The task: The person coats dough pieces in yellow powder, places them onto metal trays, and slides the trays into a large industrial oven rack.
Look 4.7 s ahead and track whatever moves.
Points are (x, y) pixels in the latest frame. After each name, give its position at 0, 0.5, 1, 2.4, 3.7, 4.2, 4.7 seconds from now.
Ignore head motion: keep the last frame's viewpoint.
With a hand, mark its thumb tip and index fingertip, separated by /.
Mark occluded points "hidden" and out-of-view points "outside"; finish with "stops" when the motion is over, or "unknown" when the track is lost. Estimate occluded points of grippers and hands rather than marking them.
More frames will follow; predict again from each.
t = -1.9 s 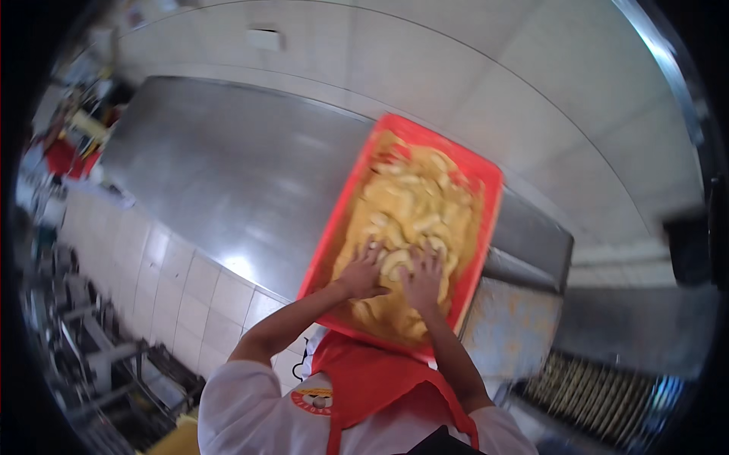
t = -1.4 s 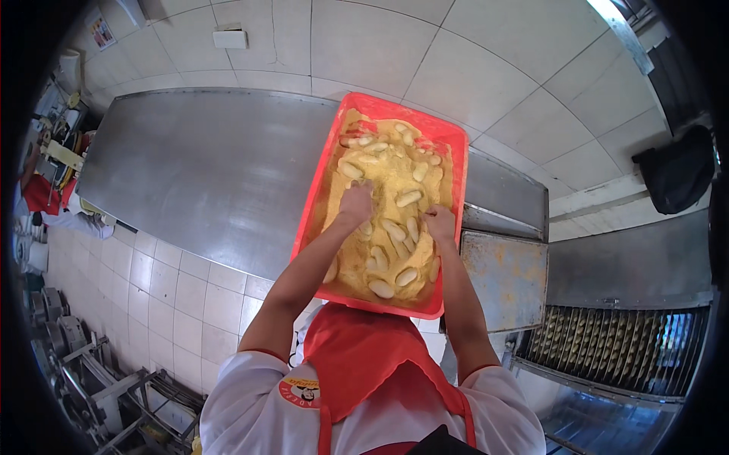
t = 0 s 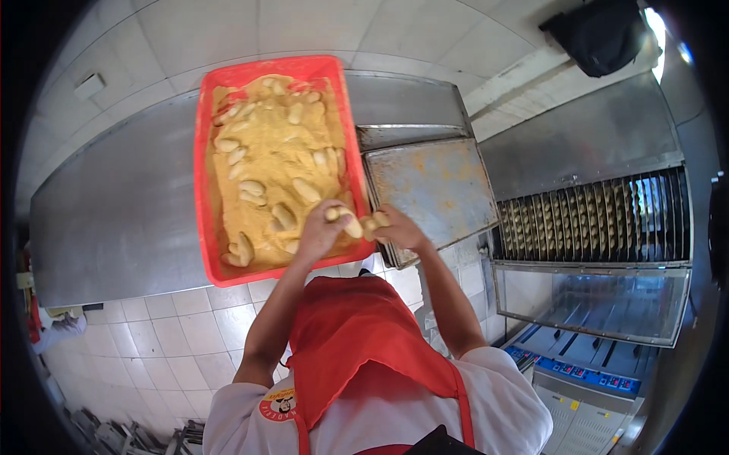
handful of coated dough pieces: (358, 223) (430, 227) (466, 212) (448, 223) stops
handful of coated dough pieces: hidden hidden hidden (260, 237) (414, 174) (426, 195) (448, 189)
left hand: (351, 218)/(347, 208) (422, 236)/(422, 225) (467, 209)/(469, 203) (257, 240)/(254, 231) (362, 198)/(361, 189) (407, 196)/(410, 184) (445, 188)/(450, 183)
right hand: (376, 234)/(376, 219) (440, 222)/(441, 221) (479, 206)/(476, 204) (288, 260)/(284, 249) (406, 184)/(410, 174) (442, 188)/(442, 183) (464, 181)/(465, 176)

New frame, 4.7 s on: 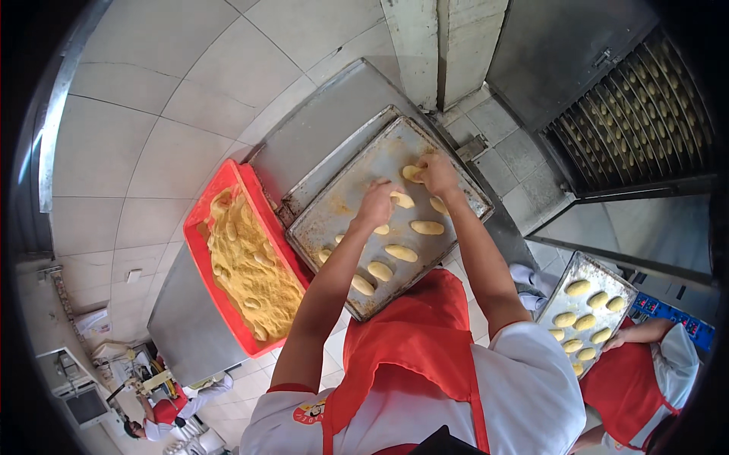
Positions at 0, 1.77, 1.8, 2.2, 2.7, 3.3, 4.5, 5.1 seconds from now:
metal baking tray: (390, 214) (390, 214) (390, 214) (390, 214) (390, 214) (390, 214) (392, 224) (388, 229)
handful of coated dough pieces: (401, 199) (377, 229) stops
handful of coated dough pieces: hidden (246, 260) (252, 261) (323, 218) (344, 187) (375, 172) (369, 200) (369, 200)
left hand: (395, 202)/(400, 191) (246, 266)/(246, 253) (255, 263)/(255, 252) (319, 225)/(314, 220) (341, 177)/(344, 172) (376, 176)/(368, 166) (367, 326)/(370, 321) (374, 298)/(384, 294)
right hand: (418, 176)/(420, 167) (246, 265)/(251, 250) (253, 266)/(258, 249) (346, 210)/(346, 196) (359, 169)/(361, 167) (399, 140)/(397, 137) (470, 189)/(482, 191) (467, 194)/(476, 196)

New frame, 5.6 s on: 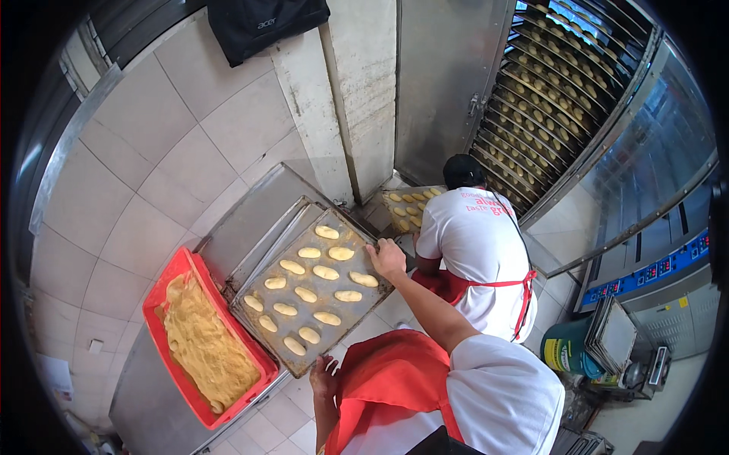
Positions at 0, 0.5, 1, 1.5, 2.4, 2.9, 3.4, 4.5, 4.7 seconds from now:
metal baking tray: (312, 290) (309, 290) (310, 292) (312, 291) (312, 290) (337, 272) (440, 214) (456, 240) (457, 238)
handful of coated dough pieces: (327, 317) (327, 317) (327, 317) (327, 317) (327, 317) (350, 304) (436, 240) (445, 248) (447, 245)
handful of coated dough pieces: (305, 293) (305, 293) (305, 293) (305, 293) (305, 293) (333, 274) (438, 210) (453, 237) (455, 235)
handful of coated dough pieces: (293, 266) (293, 266) (293, 266) (293, 266) (293, 266) (326, 240) (450, 179) (467, 227) (468, 224)
left hand: (316, 357)/(325, 357) (317, 357)/(326, 358) (318, 358)/(326, 358) (319, 358)/(327, 359) (319, 357)/(326, 355) (327, 344)/(334, 344) (412, 257)/(410, 259) (437, 239)/(436, 241) (439, 239)/(437, 241)
right hand: (370, 247)/(381, 247) (371, 247)/(381, 248) (372, 248)/(382, 248) (373, 247)/(382, 247) (371, 244)/(382, 247) (414, 241)/(420, 253) (511, 223)/(506, 237) (488, 251)/(484, 259) (491, 249)/(487, 256)

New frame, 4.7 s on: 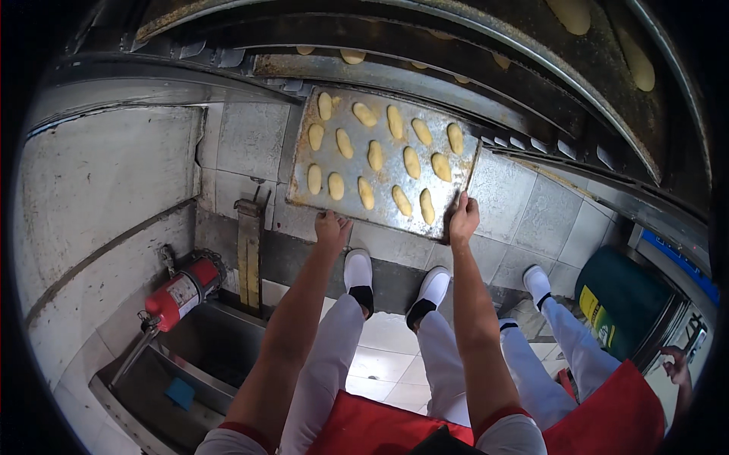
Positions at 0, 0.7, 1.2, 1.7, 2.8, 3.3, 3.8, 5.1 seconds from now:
metal baking tray: (383, 162) (385, 126) hidden hidden hidden hidden hidden hidden
handful of coated dough pieces: (366, 192) (376, 124) hidden hidden hidden hidden hidden hidden
handful of coated dough pieces: (376, 156) (386, 97) hidden hidden hidden hidden hidden hidden
left hand: (333, 209)/(332, 209) (350, 143)/(349, 140) (422, 179)/(432, 166) (320, 327)/(320, 314) unknown
right hand: (466, 195)/(461, 206) (480, 271)/(485, 274) (479, 257)/(481, 258) (436, 350)/(439, 340) (453, 434)/(456, 422) unknown

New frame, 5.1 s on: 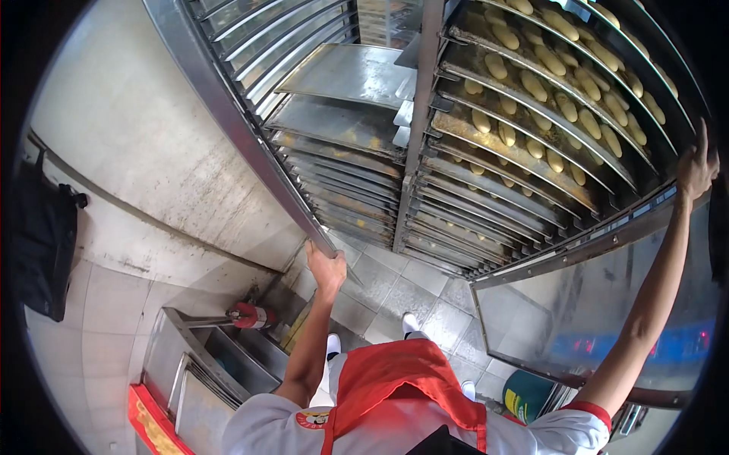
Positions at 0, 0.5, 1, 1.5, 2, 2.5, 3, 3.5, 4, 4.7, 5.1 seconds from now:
steel cabinet door: (245, 142) (212, 201) (171, 248) (168, 228) (151, 194) (122, 187) (131, 231) stops
glass cabinet door: (598, 313) (598, 313) (598, 313) (598, 313) (587, 253) (469, 235) stops
dark-rimmed metal trays: (336, 123) (336, 123) (336, 123) (336, 123) (336, 123) (294, 144) (278, 172) (242, 335) outside (204, 451) (193, 419)
left hand: (334, 254)/(319, 236) (303, 295)/(294, 283) (258, 323)/(247, 309) (188, 289)/(187, 284) (183, 259)/(166, 264) (184, 276)/(161, 284) (260, 282)/(248, 275) (256, 379)/(251, 370) outside (237, 450)/(244, 446) (225, 426)/(230, 425)

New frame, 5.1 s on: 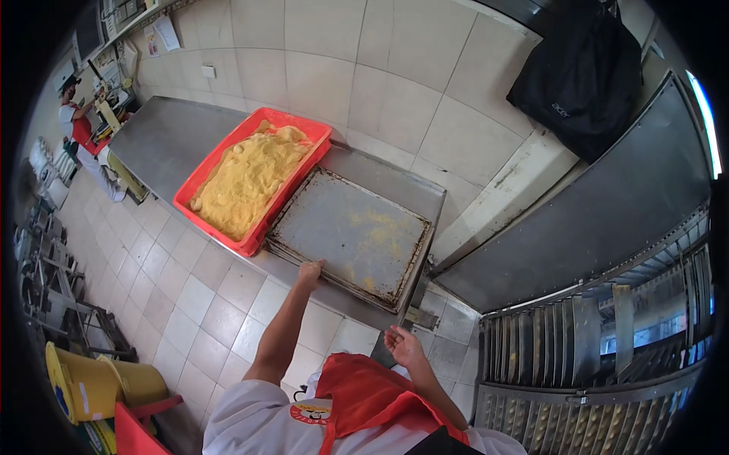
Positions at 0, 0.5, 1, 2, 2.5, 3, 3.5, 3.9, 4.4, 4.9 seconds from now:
stack of metal trays: (344, 245) (354, 206) (372, 212) (371, 201) stops
dark-rimmed metal trays: (351, 233) (362, 192) (384, 194) (381, 187) (381, 187) (381, 187) (381, 187) (381, 187) (381, 187) hidden
light grey metal trays: (584, 323) (584, 323) (584, 323) (584, 323) (584, 323) (583, 330) (564, 341) (534, 335) (398, 239) (393, 196)
left hand: (326, 261)/(325, 266) (345, 221)/(337, 219) (319, 180)/(306, 190) (333, 198)/(347, 215) (332, 234)/(332, 244) (447, 290)/(440, 292) (526, 333)/(525, 335) (489, 338)/(491, 335) (357, 262)/(360, 256) (332, 217)/(324, 221)
right hand: (400, 328)/(394, 327) (407, 328)/(402, 327) (451, 260)/(443, 262) (387, 253)/(384, 256) (507, 297)/(496, 287) (567, 348)/(560, 349) (529, 361)/(528, 363) (500, 365)/(498, 364) (411, 320)/(386, 322) (459, 324)/(451, 320)

